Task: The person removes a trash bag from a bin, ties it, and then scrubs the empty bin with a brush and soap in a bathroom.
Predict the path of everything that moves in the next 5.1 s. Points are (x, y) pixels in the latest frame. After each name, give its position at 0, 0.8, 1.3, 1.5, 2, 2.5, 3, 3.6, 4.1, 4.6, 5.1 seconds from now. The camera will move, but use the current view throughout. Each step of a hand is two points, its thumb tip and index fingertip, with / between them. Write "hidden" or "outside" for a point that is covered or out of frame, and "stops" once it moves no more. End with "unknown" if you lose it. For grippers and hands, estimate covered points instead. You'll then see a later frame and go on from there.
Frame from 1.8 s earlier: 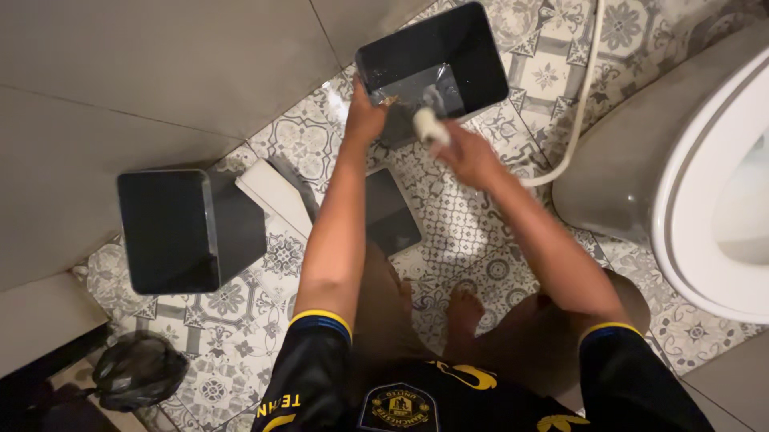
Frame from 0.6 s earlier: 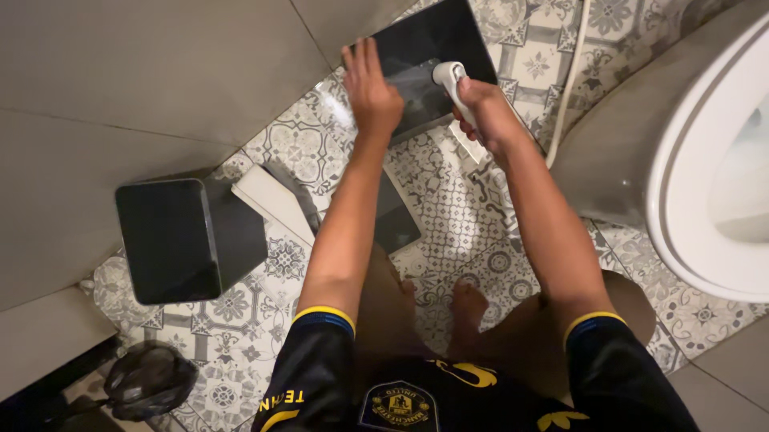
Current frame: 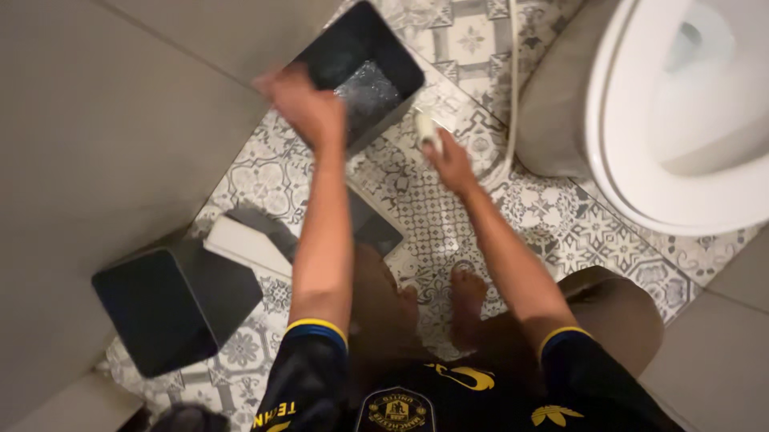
white bidet sprayer with hose: (429, 132) (441, 251) (447, 315) stops
red soap pump bottle: hidden hidden hidden hidden (635, 260) (538, 269) (453, 283) (436, 260) (424, 252) stops
teal scrubbing sponge: hidden hidden outside outside outside outside (488, 267) (433, 332) stops
left hand: (317, 97)/(300, 71) (634, 255)/(653, 248) (584, 290)/(593, 281) (565, 280)/(574, 271) (624, 268)/(651, 222) (552, 302)/(531, 243) (479, 307)/(436, 267) (463, 294)/(414, 245) (455, 276)/(421, 236) stops
right hand: (422, 146)/(429, 130) (488, 263)/(486, 255) (743, 222)/(752, 225) unknown

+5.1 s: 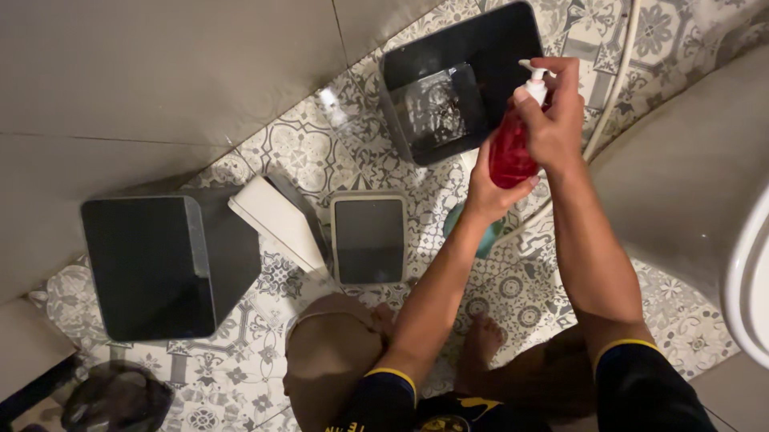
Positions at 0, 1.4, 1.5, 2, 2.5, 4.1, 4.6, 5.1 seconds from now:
black rectangular trash bin: (454, 82) (454, 82) (454, 82) (454, 82) (454, 82) (454, 82) (480, 157) (503, 137)
red soap pump bottle: (517, 139) (533, 214) (557, 240) hidden hidden (564, 291) stops
blue-handled toilet brush: hidden hidden hidden hidden (491, 340) (535, 352) (528, 158) (508, 139)
left hand: (535, 179)/(508, 127) (491, 224)/(496, 200) (510, 239)/(518, 218) outside outside (367, 285)/(340, 269) (418, 216)/(383, 189) (423, 156)/(397, 123)
right hand: (520, 91)/(538, 61) (508, 216)/(529, 203) (518, 239)/(520, 234) outside (504, 334)/(511, 329) outside/(563, 402) (516, 187)/(528, 171) (499, 150)/(502, 151)

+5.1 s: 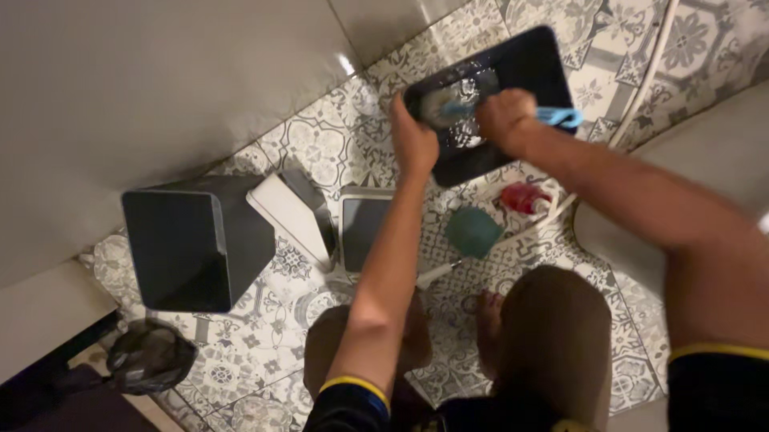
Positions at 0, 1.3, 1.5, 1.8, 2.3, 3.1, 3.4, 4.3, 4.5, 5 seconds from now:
black rectangular trash bin: (487, 104) (501, 114) (508, 99) (507, 95) (503, 100) (501, 95) (489, 98) (498, 83) (498, 96) (506, 99)
blue-handled toilet brush: (499, 114) (505, 132) (502, 113) (495, 122) (508, 125) (486, 125) (490, 103) (495, 91) (497, 104) (513, 125)
left hand: (420, 119)/(400, 87) (417, 100)/(419, 61) (426, 99)/(424, 61) (429, 80)/(438, 49) (424, 84)/(442, 63) (423, 75)/(438, 54) (411, 60)/(432, 43) (425, 31)/(442, 18) (434, 44)/(441, 35) (426, 118)/(417, 66)
right hand: (489, 123)/(493, 125) (491, 132)/(492, 126) (489, 119)/(487, 97) (497, 131)/(500, 130) (497, 123)/(502, 117) (470, 117)/(472, 111) (468, 95)/(475, 100) (470, 92)/(475, 94) (470, 111)/(476, 113) (468, 126)/(471, 124)

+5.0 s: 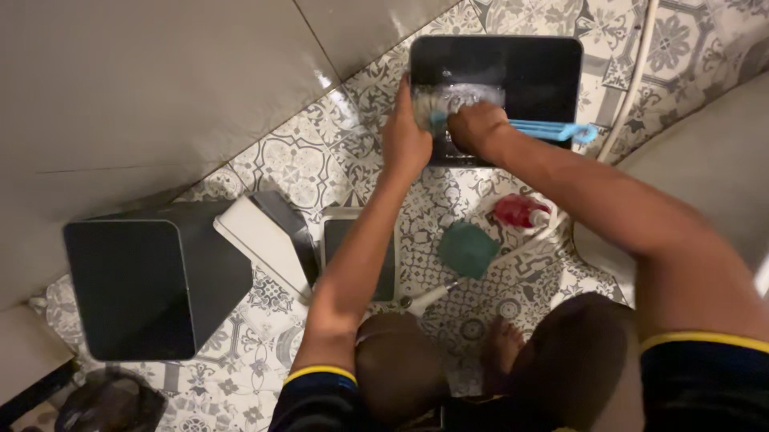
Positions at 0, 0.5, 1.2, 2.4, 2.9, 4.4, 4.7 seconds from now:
black rectangular trash bin: (495, 98) (493, 102) (489, 103) (491, 133) (486, 133) (477, 135) (473, 133)
blue-handled toilet brush: (505, 126) (501, 102) (492, 104) (492, 135) (487, 142) (488, 132) (494, 149)
left hand: (414, 124)/(401, 70) (414, 130)/(401, 76) (416, 131)/(402, 81) (413, 120)/(429, 73) (413, 124)/(425, 76) (402, 119)/(410, 80) (403, 111)/(403, 91)
right hand: (459, 131)/(461, 130) (452, 121)/(456, 119) (444, 119)/(447, 120) (449, 140)/(452, 136) (439, 148)/(444, 144) (446, 141)/(448, 137) (457, 170)/(459, 161)

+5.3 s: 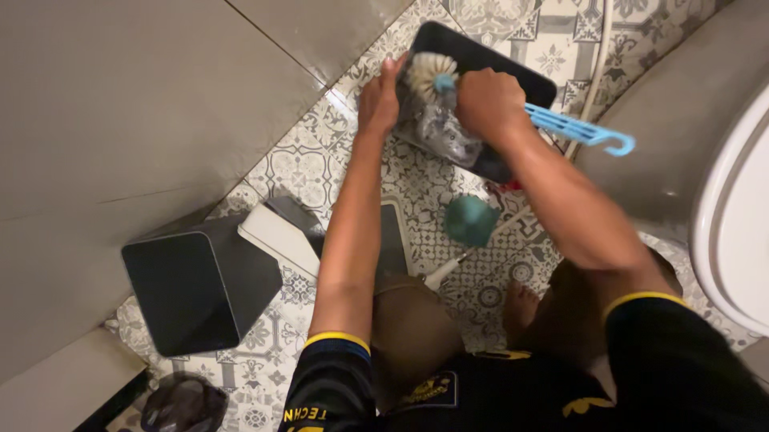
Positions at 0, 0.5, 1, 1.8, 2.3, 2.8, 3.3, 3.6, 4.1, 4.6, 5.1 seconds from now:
black rectangular trash bin: (471, 102) (475, 94) (479, 93) (489, 92) (499, 96) (502, 95) (497, 100) (498, 98) (492, 88) (493, 97) (488, 111)
blue-handled toilet brush: (519, 112) (507, 169) (510, 143) (528, 146) (554, 133) (547, 137) (529, 142) (538, 141) (533, 125) (551, 116) (535, 132)
left hand: (388, 60)/(406, 53) (390, 60)/(408, 55) (392, 60)/(406, 54) (403, 61)/(412, 71) (415, 86)/(407, 86) (426, 91)/(421, 81) (453, 123)/(410, 87) (449, 120)/(410, 84) (447, 116)/(408, 84) (448, 114)/(411, 78) (449, 117)/(409, 70)
right hand: (468, 107)/(465, 103) (469, 140)/(454, 117) (473, 135)/(457, 106) (492, 137)/(470, 102) (520, 121)/(510, 100) (520, 122)/(506, 108) (497, 134)/(481, 115) (502, 132)/(482, 111) (496, 116)/(487, 100) (510, 106)/(493, 93) (496, 123)/(491, 115)

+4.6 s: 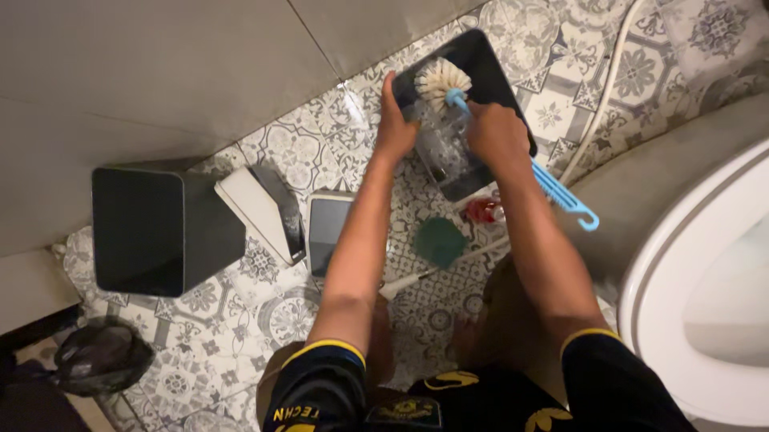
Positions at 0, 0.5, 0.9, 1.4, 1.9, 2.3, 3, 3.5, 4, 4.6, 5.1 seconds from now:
black rectangular trash bin: (463, 114) (455, 126) (449, 115) (451, 120) (452, 114) (454, 117) (456, 108) (452, 109) (454, 109) (445, 109) (452, 108)
blue-handled toilet brush: (507, 146) (491, 158) (489, 158) (484, 158) (469, 133) (472, 132) (467, 143) (462, 136) (478, 120) (500, 136) (529, 117)
left hand: (418, 118)/(391, 72) (418, 121)/(392, 65) (409, 131)/(391, 76) (408, 109)/(395, 76) (403, 104)/(394, 81) (405, 102)/(395, 78) (402, 140)/(394, 121) (376, 117)/(384, 113) (378, 118)/(378, 112) (357, 121)/(383, 111) (377, 116)/(388, 120)
right hand: (474, 127)/(463, 110) (458, 139)/(457, 131) (457, 143)/(455, 121) (454, 145)/(447, 131) (436, 130)/(438, 127) (439, 132)/(443, 125) (424, 158)/(429, 154) (421, 149)/(426, 145) (440, 133)/(443, 129) (439, 158)/(441, 152) (455, 126)/(466, 125)

